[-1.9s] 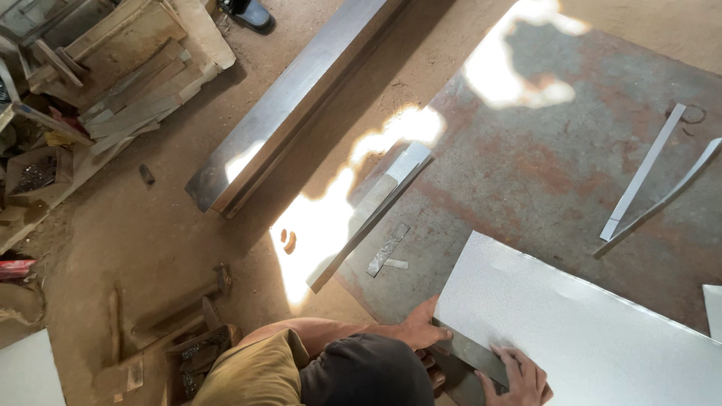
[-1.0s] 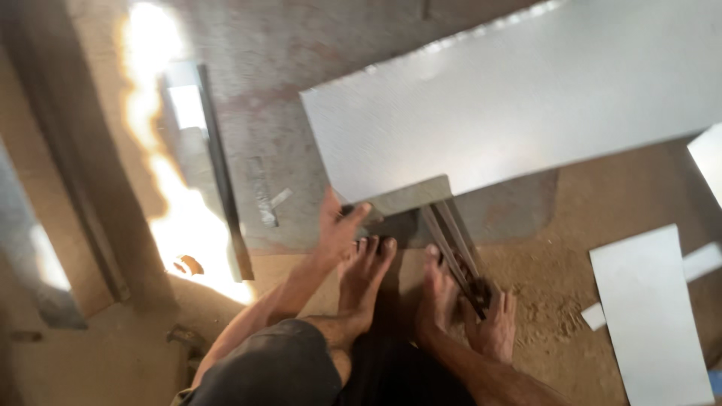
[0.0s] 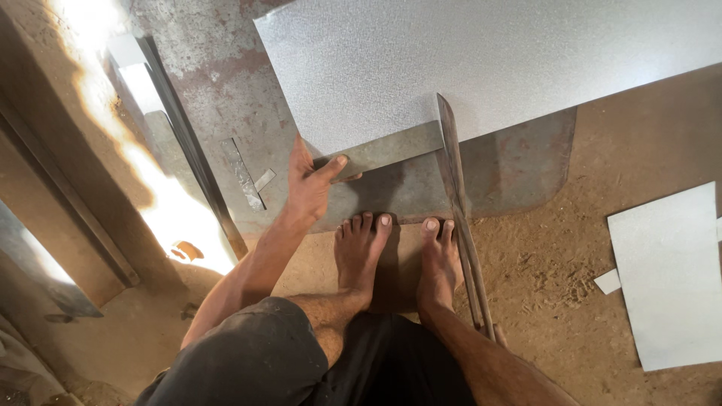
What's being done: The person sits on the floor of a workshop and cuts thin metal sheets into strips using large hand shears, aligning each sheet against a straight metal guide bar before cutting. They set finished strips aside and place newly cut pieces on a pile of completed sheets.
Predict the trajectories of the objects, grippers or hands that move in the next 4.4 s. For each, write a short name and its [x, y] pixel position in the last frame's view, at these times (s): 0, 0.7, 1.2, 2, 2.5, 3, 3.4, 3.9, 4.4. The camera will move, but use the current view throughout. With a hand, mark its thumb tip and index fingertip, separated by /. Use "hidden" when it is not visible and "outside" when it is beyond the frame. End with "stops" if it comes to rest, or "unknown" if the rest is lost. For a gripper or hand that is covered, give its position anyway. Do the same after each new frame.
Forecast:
large hand shears: [461, 209] [457, 210] [456, 212] [450, 187] [453, 183] [452, 179] [454, 183] [448, 189] [451, 177]
flat metal guide bar: [384, 151] [381, 153] [381, 153] [375, 154] [352, 87] [355, 85] [357, 87] [352, 91] [358, 104]
large silver metal sheet: [485, 62] [462, 79] [464, 81] [468, 72] [466, 63] [445, 52] [464, 51] [474, 63] [475, 68]
left hand: [344, 159]/[319, 116] [342, 160]/[316, 120] [341, 161]/[315, 119] [332, 158]/[313, 123] [308, 97]/[266, 60] [324, 105]/[287, 75] [324, 105]/[311, 86] [318, 109]/[302, 87] [323, 120]/[305, 92]
right hand: [430, 231]/[451, 227] [427, 235]/[435, 237] [428, 226]/[451, 225] [430, 227]/[449, 223] [426, 223]/[450, 221] [428, 220]/[448, 217] [429, 225]/[450, 220] [471, 307]/[474, 304] [475, 301]/[480, 282]

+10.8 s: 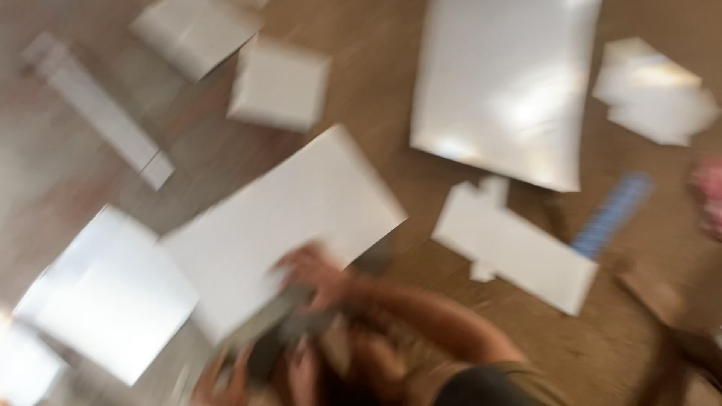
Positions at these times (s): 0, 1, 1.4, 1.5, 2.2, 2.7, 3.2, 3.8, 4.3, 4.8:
large hand shears: hidden [359, 323] [359, 323] [359, 323] [359, 323] [327, 294] [362, 298] [353, 289] [348, 292] [328, 280]
flat metal guide bar: [262, 321] [268, 311] [269, 312] [271, 310] [279, 317] [261, 273] [238, 269] [254, 281] [254, 282] [263, 294]
large silver metal sheet: [284, 226] [292, 221] [294, 223] [294, 222] [291, 220] [280, 210] [254, 222] [267, 223] [268, 218] [269, 215]
left hand: [219, 355]/[202, 341] [246, 349]/[212, 335] [238, 354]/[224, 350] [242, 354]/[221, 349] [255, 331]/[225, 317] [232, 294]/[201, 284] [208, 294]/[175, 285] [225, 303]/[192, 295] [225, 303]/[193, 294] [229, 318]/[198, 308]
right hand: [298, 314]/[278, 294] [297, 308]/[283, 290] [298, 308]/[285, 289] [298, 309]/[285, 290] [307, 308]/[289, 291] [364, 330]/[372, 308] [355, 370]/[360, 345] [426, 368]/[425, 344] [414, 360]/[429, 367] [399, 351]/[397, 334]

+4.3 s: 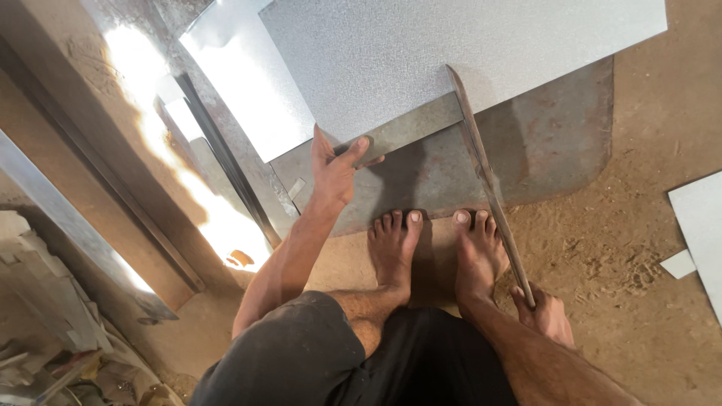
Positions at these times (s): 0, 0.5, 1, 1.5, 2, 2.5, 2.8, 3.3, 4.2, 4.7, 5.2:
large hand shears: [487, 183] [478, 164] [474, 166] [476, 165] [476, 170] [478, 167] [473, 162] [477, 159] [455, 137] [433, 180] [433, 180]
flat metal guide bar: [403, 130] [406, 150] [365, 68] [366, 66] [367, 67] [370, 77] [374, 99] [376, 99] [377, 126] [259, 66] [343, 113]
large silver metal sheet: [463, 51] [466, 48] [476, 58] [477, 56] [477, 58] [483, 64] [485, 72] [492, 69] [520, 45] [520, 45] [503, 45]
cut silver metal rectangle: hidden hidden hidden hidden hidden hidden hidden hidden [362, 141] [257, 84] [249, 122]
left hand: [365, 139]/[336, 108] [364, 159]/[337, 128] [321, 80]/[271, 54] [336, 93]/[303, 67] [336, 95]/[304, 63] [338, 108]/[312, 76] [344, 126]/[315, 92] [345, 127]/[319, 96] [349, 153]/[323, 127] [228, 82]/[205, 67] [295, 135]/[301, 134]
right hand: [513, 290]/[523, 302] [510, 283]/[515, 261] [507, 286]/[508, 273] [505, 289]/[507, 272] [502, 290]/[503, 288] [507, 303]/[506, 281] [508, 279]/[510, 261] [510, 268]/[514, 269] [508, 235]/[516, 244] [507, 188]/[551, 171] [553, 58]/outside

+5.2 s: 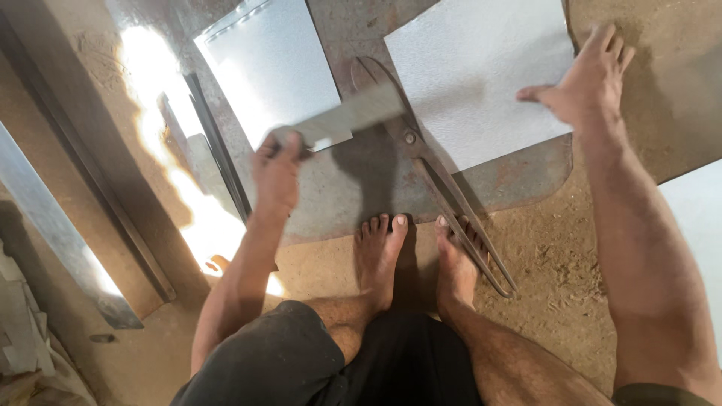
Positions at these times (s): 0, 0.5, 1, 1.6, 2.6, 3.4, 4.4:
large hand shears: [426, 164] [426, 164] [426, 164] [426, 164] [426, 164] [439, 189] [453, 177]
flat metal guide bar: [342, 120] [438, 168] [409, 192] [407, 197] [405, 197] [368, 122] [375, 123]
large silver metal sheet: [482, 73] [553, 92] [436, 124] [431, 119] [431, 116] [362, 86] [362, 88]
left hand: [295, 136]/[301, 135] [376, 172]/[380, 172] [367, 183]/[370, 175] [362, 210]/[353, 193] [367, 194]/[353, 160] [329, 131]/[303, 96] [339, 134]/[313, 105]
right hand: [522, 88]/[591, 29] [646, 66]/[649, 71] [492, 151]/[501, 143] [426, 217]/[429, 190] [425, 216]/[423, 188] [484, 280]/[502, 278] [493, 305]/[497, 296]

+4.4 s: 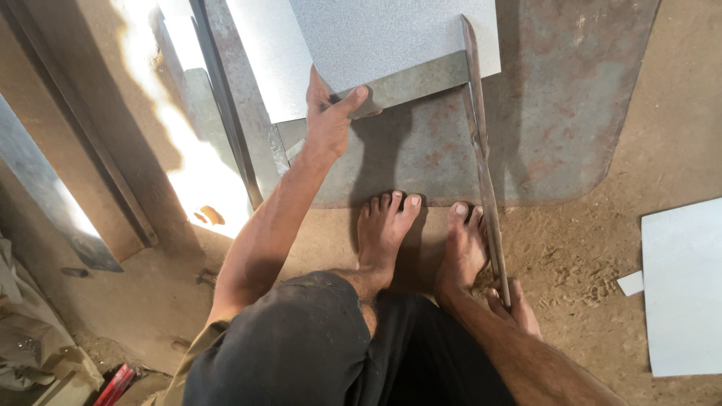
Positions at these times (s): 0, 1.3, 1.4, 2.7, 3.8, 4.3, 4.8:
flat metal guide bar: [406, 85] [378, 42] [381, 36] [385, 34] [389, 72] [391, 72] [391, 101]
large silver metal sheet: [400, 39] [403, 64] [405, 62] [404, 56] [407, 80] [408, 78] [411, 105]
left hand: [365, 90]/[339, 50] [333, 50]/[298, 14] [334, 40]/[295, 5] [353, 58]/[332, 23] [357, 94]/[337, 63] [358, 95]/[340, 64] [357, 119]/[344, 97]
right hand: [488, 292]/[492, 284] [495, 287]/[498, 275] [495, 287]/[499, 274] [487, 288]/[490, 283] [490, 280]/[486, 281] [483, 276]/[480, 283] [495, 281]/[499, 262]

